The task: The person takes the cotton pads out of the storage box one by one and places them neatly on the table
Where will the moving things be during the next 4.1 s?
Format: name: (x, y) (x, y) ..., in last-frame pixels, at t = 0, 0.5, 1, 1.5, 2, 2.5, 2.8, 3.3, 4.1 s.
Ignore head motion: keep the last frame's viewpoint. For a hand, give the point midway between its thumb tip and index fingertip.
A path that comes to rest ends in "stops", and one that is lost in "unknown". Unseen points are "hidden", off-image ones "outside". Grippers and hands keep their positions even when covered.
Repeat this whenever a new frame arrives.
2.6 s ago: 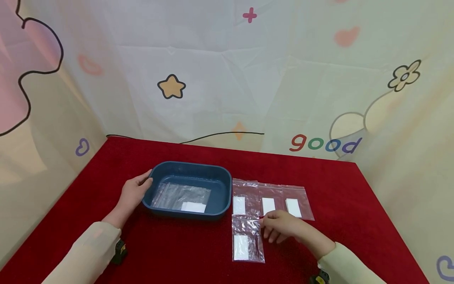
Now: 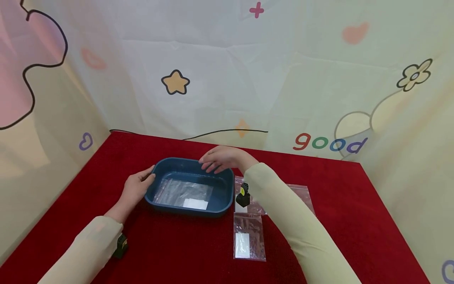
clear zip bag with cotton pad: (184, 194) (184, 194) (184, 194) (184, 194) (184, 194) (184, 193) (185, 193) (187, 190) (192, 179)
right hand: (205, 161) (197, 166) (192, 172) (190, 174) (189, 176) (189, 181) (190, 179) (190, 176) (195, 166)

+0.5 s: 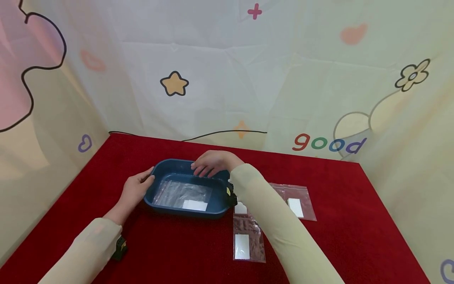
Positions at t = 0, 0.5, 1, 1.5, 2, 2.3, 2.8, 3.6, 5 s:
clear zip bag with cotton pad: (183, 196) (183, 196) (183, 196) (184, 195) (184, 194) (184, 194) (186, 191) (192, 180) (205, 175)
right hand: (197, 167) (191, 173) (190, 175) (188, 177) (188, 182) (189, 181) (190, 177) (194, 167) (213, 161)

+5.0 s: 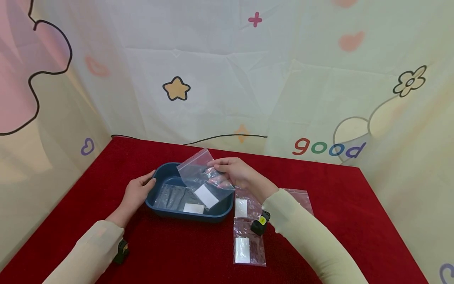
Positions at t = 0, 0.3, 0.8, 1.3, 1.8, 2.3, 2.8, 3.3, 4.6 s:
clear zip bag with cotton pad: (206, 178) (211, 182) (221, 193) (236, 205) (251, 217) (265, 222) (269, 233) (278, 242) (284, 253)
right hand: (214, 164) (219, 168) (229, 179) (241, 190) (254, 197) (269, 204) (274, 213) (281, 222) (295, 241)

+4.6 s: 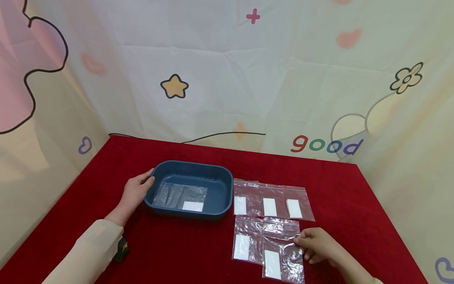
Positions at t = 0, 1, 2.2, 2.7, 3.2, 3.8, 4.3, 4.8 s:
right hand: (294, 237) (293, 234) (294, 232) (295, 230) (295, 218) (271, 189) (248, 171) (225, 163)

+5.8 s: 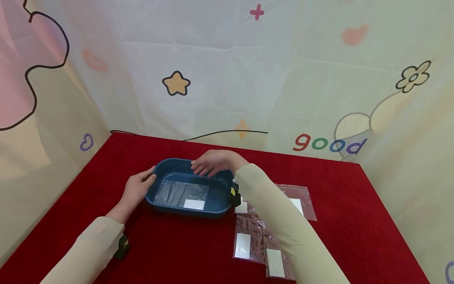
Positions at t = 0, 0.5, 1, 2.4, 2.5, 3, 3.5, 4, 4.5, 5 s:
clear zip bag with cotton pad: (182, 195) (182, 195) (182, 195) (183, 193) (183, 193) (185, 190) (188, 181) (190, 176) (196, 175) (205, 173)
right hand: (197, 165) (193, 172) (192, 175) (188, 183) (188, 183) (188, 178) (190, 169) (194, 163) (199, 162) (210, 158)

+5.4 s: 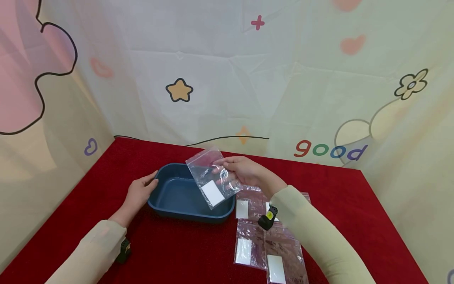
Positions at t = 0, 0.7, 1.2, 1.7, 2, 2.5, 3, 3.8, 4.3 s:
clear zip bag with cotton pad: (214, 178) (239, 195) (259, 213) (277, 227) (288, 235) (304, 247) (316, 252) (325, 255) (323, 254)
right hand: (220, 163) (245, 182) (264, 200) (278, 212) (289, 219) (303, 231) (314, 237) (327, 242) (325, 238)

